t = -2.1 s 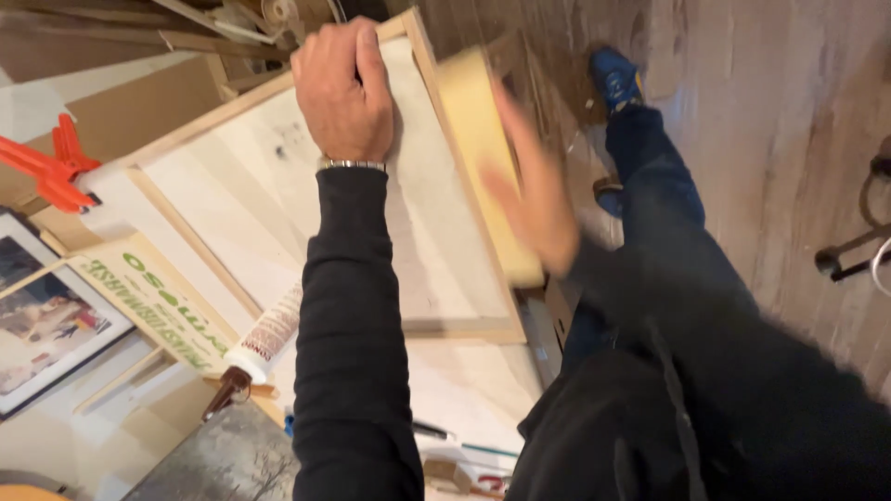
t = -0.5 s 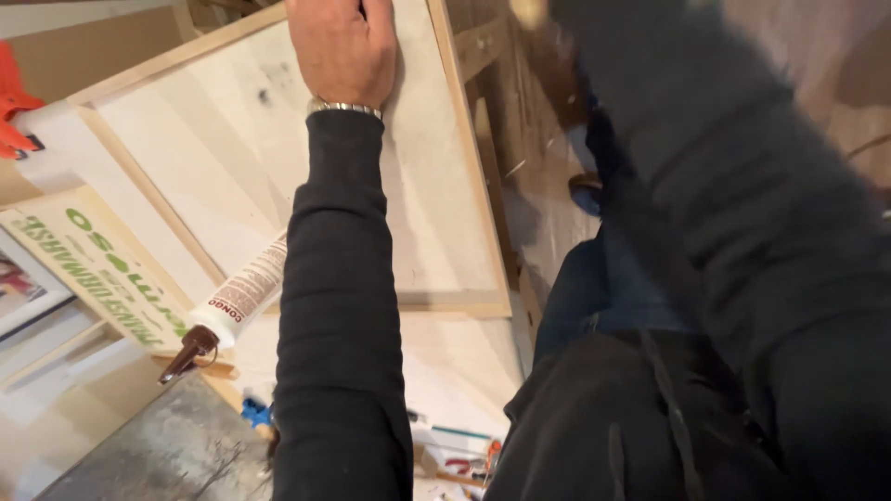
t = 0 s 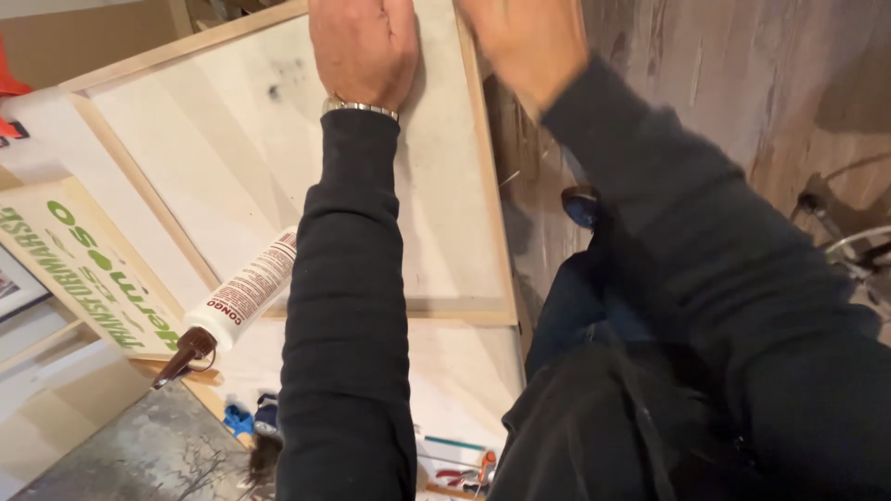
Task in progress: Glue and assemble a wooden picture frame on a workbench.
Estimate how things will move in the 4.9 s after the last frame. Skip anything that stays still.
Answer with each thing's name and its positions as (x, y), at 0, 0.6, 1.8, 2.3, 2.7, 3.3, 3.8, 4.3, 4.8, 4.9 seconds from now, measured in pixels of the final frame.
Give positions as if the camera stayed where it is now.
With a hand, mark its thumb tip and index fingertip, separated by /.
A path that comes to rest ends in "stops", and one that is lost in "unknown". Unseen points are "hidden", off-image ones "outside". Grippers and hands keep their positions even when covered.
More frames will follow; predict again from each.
light wooden picture frame: hidden (300, 165) hidden (328, 164) (407, 155) (434, 163) (439, 178) (447, 189) (442, 188) (437, 182)
yellow sanding block: hidden (489, 133) hidden outside (477, 23) (527, 8) (549, 13) (551, 10) (554, 7) (568, 14)
right hand: (474, 41)/(477, 3) (486, 120)/(494, 72) (544, 169)/(537, 126) outside (454, 26)/(445, 20) (503, 6)/outside (493, 10)/(509, 1) (487, 35)/(480, 16) (502, 3)/(508, 8) (560, 1)/outside

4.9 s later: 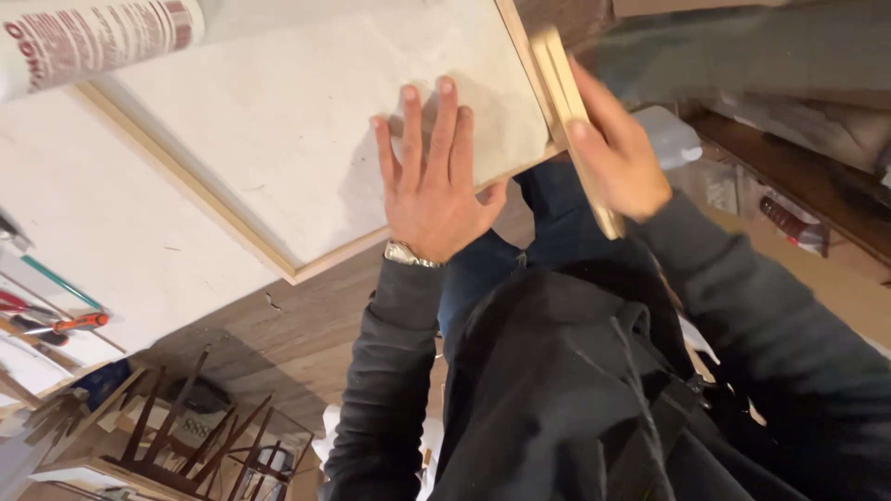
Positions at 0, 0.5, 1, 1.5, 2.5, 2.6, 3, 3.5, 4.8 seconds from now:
light wooden picture frame: (299, 77) (301, 75) (277, 92) (368, 87) outside outside outside hidden hidden
yellow sanding block: (575, 128) (565, 112) (656, 204) (639, 69) outside stops
left hand: (488, 169)/(461, 114) (481, 171)/(455, 111) (488, 172)/(450, 115) (472, 153)/(464, 98) (502, 163)/(445, 91) (435, 154)/(360, 119) (332, 132)/(315, 100) unknown
right hand: (577, 108)/(565, 56) (556, 105)/(552, 42) (660, 183)/(624, 145) (535, 159)/(534, 87) outside outside unknown

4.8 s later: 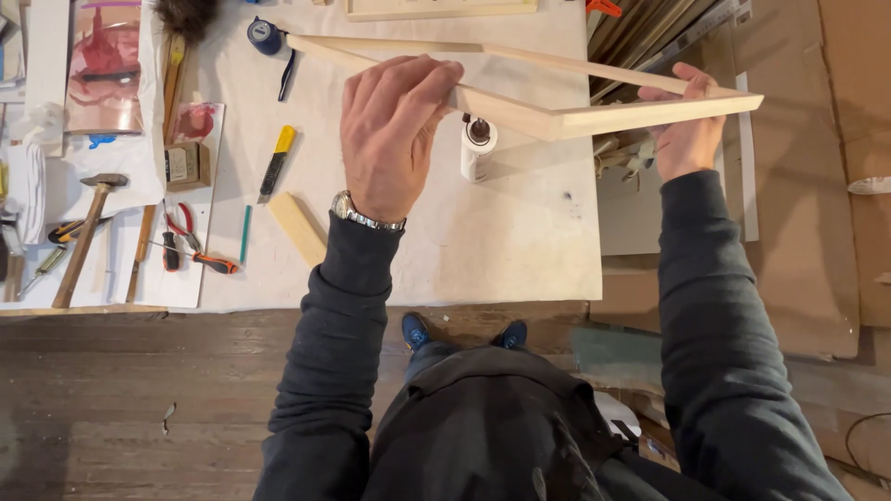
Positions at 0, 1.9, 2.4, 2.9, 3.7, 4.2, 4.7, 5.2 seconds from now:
light wooden picture frame: (515, 84) (526, 52) (520, 52) (552, 49) (497, 97) (298, 220) (385, 236) (403, 179)
left hand: (454, 98)/(453, 65) (355, 93)/(355, 66) (348, 92)/(348, 65) (347, 87)/(350, 60) (256, 95)/(230, 66) (73, 355)/(95, 325) (231, 279)/(227, 267) (357, 233)/(328, 208)

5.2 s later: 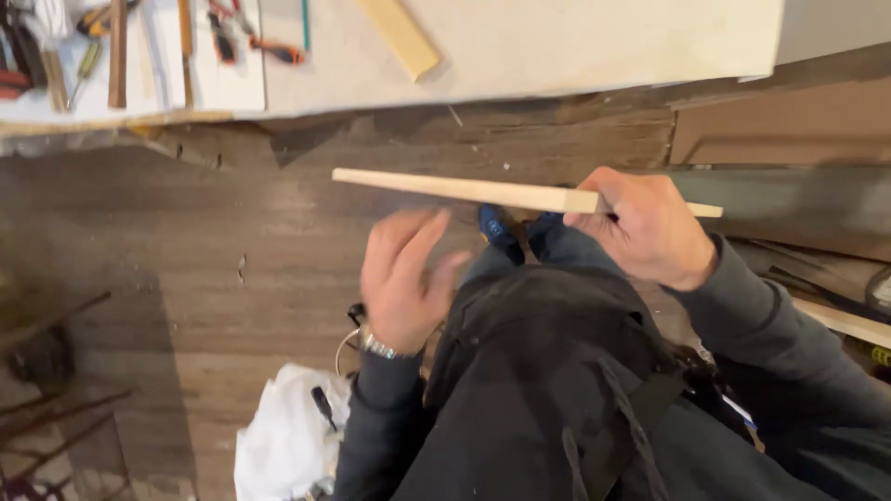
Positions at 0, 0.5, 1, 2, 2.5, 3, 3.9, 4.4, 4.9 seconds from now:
light wooden picture frame: (522, 196) (524, 188) (638, 157) (630, 253) (734, 191) (657, 227) (591, 299) (688, 203) (731, 148)
left hand: (456, 248)/(435, 217) (510, 208)/(504, 180) (467, 203)/(463, 191) (473, 263)/(469, 257) (562, 223)/(559, 211) (479, 237)/(478, 231) (411, 261)/(416, 265) (364, 164)/(347, 140) (369, 195)/(329, 120)
right hand: (565, 220)/(583, 205) (521, 207)/(537, 138) (631, 144)/(627, 142) (719, 285)/(729, 277) (579, 238)/(616, 217) (839, 218)/(840, 194) (772, 317)/(794, 313) unknown

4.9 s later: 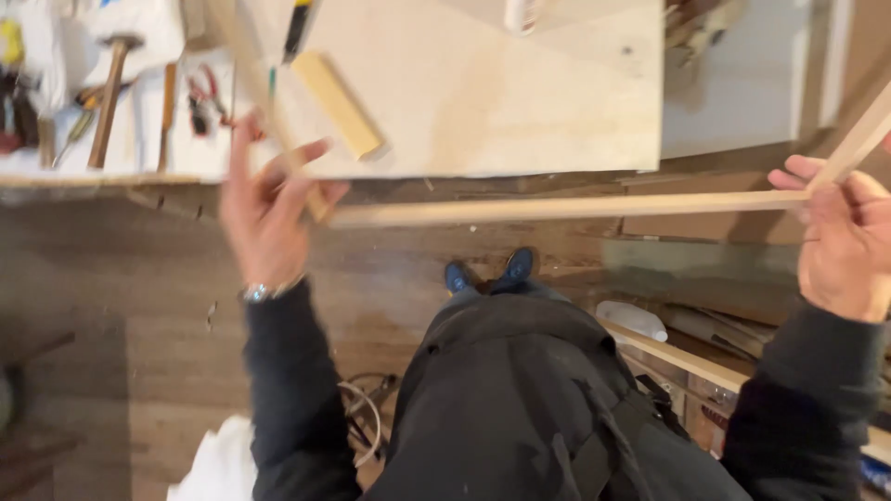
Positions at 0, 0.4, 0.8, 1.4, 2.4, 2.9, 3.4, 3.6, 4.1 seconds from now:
light wooden picture frame: (557, 84) (537, 97) (542, 102) (540, 98) (529, 150) (552, 168) (542, 185) (533, 185) (491, 198)
left hand: (302, 176)/(258, 114) (350, 126)/(364, 105) (372, 128)/(386, 112) (408, 193)/(402, 181) (370, 157)/(366, 148) (402, 79)/(391, 96) (396, 97)/(387, 114) (371, 120)/(371, 122) (330, 250)/(339, 257)
right hand: (851, 190)/(862, 157) (714, 166)/(714, 147) (716, 175)/(715, 158) (682, 194)/(678, 181) (687, 288)/(680, 293) (696, 320)/(689, 327) (710, 346)/(703, 347) (710, 380)/(696, 393) (671, 379)/(667, 382)

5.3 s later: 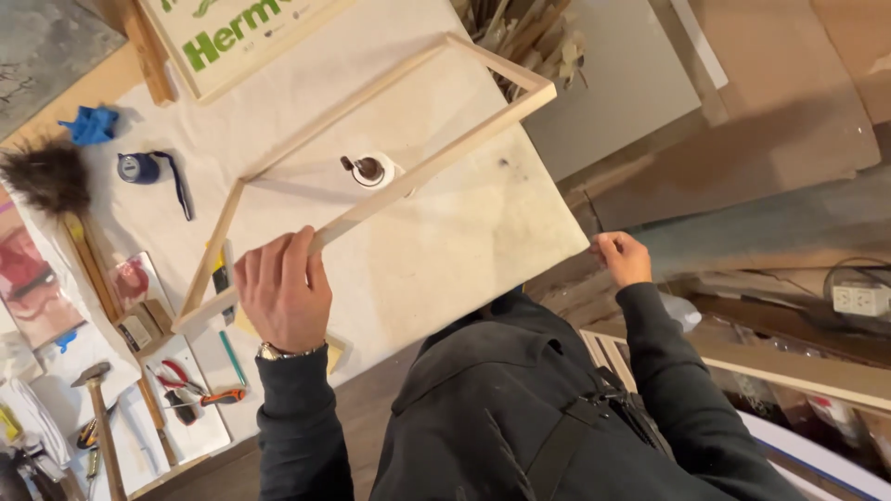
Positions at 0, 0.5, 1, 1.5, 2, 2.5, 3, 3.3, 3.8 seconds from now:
light wooden picture frame: (362, 174) (507, 188) (505, 228) (507, 213) (521, 204) (474, 155) (335, 163) (325, 170) (317, 168)
left hand: (312, 250)/(309, 229) (445, 236)/(446, 217) (481, 282)/(479, 258) (363, 287)/(387, 277) (318, 234)/(362, 232) (322, 231)/(331, 222) (343, 217)/(321, 207) (354, 214)/(330, 207) (352, 212)/(330, 210)
right hand: (602, 236)/(597, 243) (601, 267)/(590, 273) (572, 258)/(544, 259) (570, 247)/(552, 256) (573, 241)/(554, 253) (603, 146)/(602, 168) (451, 85)/(429, 105) (443, 93)/(436, 112) (430, 89)/(419, 110)

